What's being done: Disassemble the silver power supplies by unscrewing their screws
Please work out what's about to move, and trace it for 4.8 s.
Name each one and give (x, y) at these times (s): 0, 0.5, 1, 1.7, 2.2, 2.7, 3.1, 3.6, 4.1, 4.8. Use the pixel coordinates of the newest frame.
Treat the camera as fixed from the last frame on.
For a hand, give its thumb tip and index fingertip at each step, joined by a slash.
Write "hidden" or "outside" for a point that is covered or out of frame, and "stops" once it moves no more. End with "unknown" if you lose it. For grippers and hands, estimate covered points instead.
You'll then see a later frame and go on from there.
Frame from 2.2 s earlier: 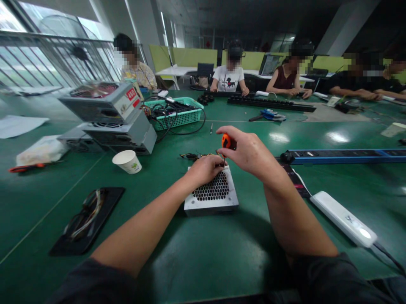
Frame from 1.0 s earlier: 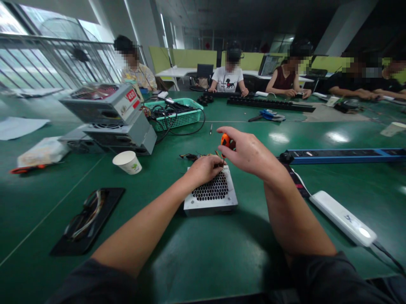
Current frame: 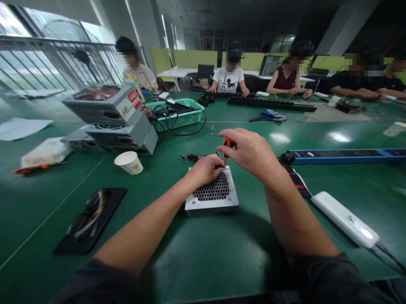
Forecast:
orange and black screwdriver: (226, 149) (225, 150) (226, 150) (222, 153) (223, 154) (229, 152) (228, 151) (233, 145) (236, 149) (240, 147)
right hand: (222, 148)/(218, 134) (223, 148)/(213, 136) (225, 148)/(218, 141) (222, 155)/(210, 146) (220, 157)/(209, 145) (223, 151)/(215, 139) (224, 152)/(213, 138) (231, 146)/(230, 136) (234, 149)/(230, 142) (236, 144)/(236, 144)

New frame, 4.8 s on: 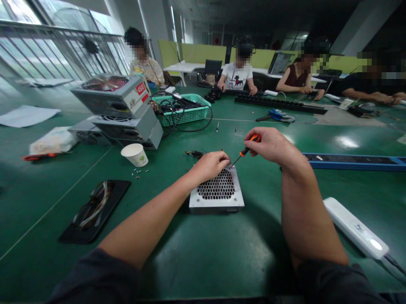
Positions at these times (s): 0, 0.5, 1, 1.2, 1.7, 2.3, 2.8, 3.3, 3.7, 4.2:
orange and black screwdriver: (248, 147) (246, 150) (246, 148) (247, 147) (243, 149) (244, 146) (241, 143) (254, 135) (255, 135) (250, 137)
right hand: (244, 143)/(245, 143) (242, 150)/(244, 149) (242, 147)/(244, 146) (241, 145)/(244, 145) (239, 149)/(242, 145) (238, 140)/(243, 140) (235, 144)/(240, 140) (250, 132)/(253, 118) (250, 132)/(252, 119) (245, 136)/(246, 122)

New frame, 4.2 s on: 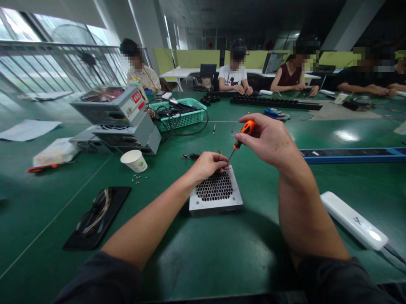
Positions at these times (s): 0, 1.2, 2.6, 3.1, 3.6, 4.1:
orange and black screwdriver: (242, 138) (227, 144) (225, 148) (226, 148) (225, 150) (222, 149)
right hand: (236, 136)/(237, 123) (225, 146)/(222, 133) (220, 150)/(215, 136) (217, 150)/(218, 143) (221, 152)/(213, 143) (216, 153)/(215, 148)

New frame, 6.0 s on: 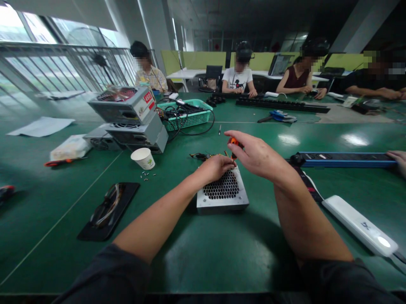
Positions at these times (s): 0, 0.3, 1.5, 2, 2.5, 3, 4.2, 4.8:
orange and black screwdriver: (233, 149) (233, 150) (234, 148) (240, 138) (207, 164) (202, 172) (201, 183) (202, 179)
left hand: (234, 167)/(237, 169) (236, 166)/(236, 168) (236, 165)/(238, 165) (234, 159)/(238, 159) (208, 184)/(211, 186) (204, 193)/(206, 196) (203, 200)/(208, 200) (203, 199)/(209, 200)
right hand: (231, 145)/(225, 134) (227, 148)/(226, 144) (227, 148)/(232, 145) (236, 135)/(234, 123) (202, 161)/(195, 149) (198, 172)/(193, 161) (194, 189)/(193, 181) (193, 182)/(197, 175)

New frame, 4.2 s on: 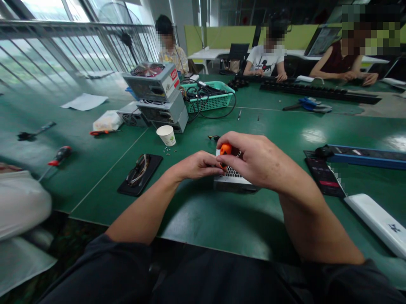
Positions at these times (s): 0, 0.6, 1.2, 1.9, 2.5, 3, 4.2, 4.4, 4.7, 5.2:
orange and black screwdriver: (225, 155) (226, 151) (278, 131) (267, 147) (291, 140) (274, 144) (256, 174) (268, 188) (271, 189) (277, 173)
silver power supply with honeycomb grille: (235, 173) (235, 173) (235, 173) (249, 166) (45, 94) hidden (24, 154) stops
silver power supply with red fan: (152, 81) (152, 81) (152, 81) (152, 81) (152, 81) (152, 81) (152, 81) (153, 74) (154, 66) (158, 46)
left hand: (221, 175)/(226, 175) (222, 174)/(226, 176) (221, 150)/(216, 157) (231, 169)/(227, 159) (1, 139)/(44, 121) unknown
right hand: (218, 158)/(217, 152) (218, 153)/(221, 148) (267, 122)/(265, 127) (253, 161)/(260, 162) (270, 148)/(257, 131) (254, 151)/(244, 140) (240, 182)/(235, 169) (252, 196)/(246, 182) (256, 195)/(249, 182) (259, 174)/(256, 169)

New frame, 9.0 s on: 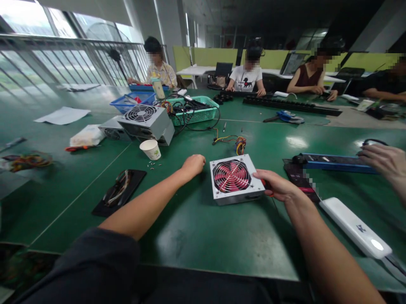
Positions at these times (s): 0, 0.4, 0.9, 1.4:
orange and black screwdriver: (266, 187) (260, 195) (260, 189) (258, 190)
silver power supply with red fan: (235, 178) (225, 185) stops
left hand: (203, 164)/(206, 166) (194, 170)/(199, 171) (203, 173)/(205, 171) (207, 196)/(208, 161)
right hand: (252, 174)/(250, 178) (240, 181)/(241, 188) (242, 186)/(242, 192) (242, 189)/(244, 195)

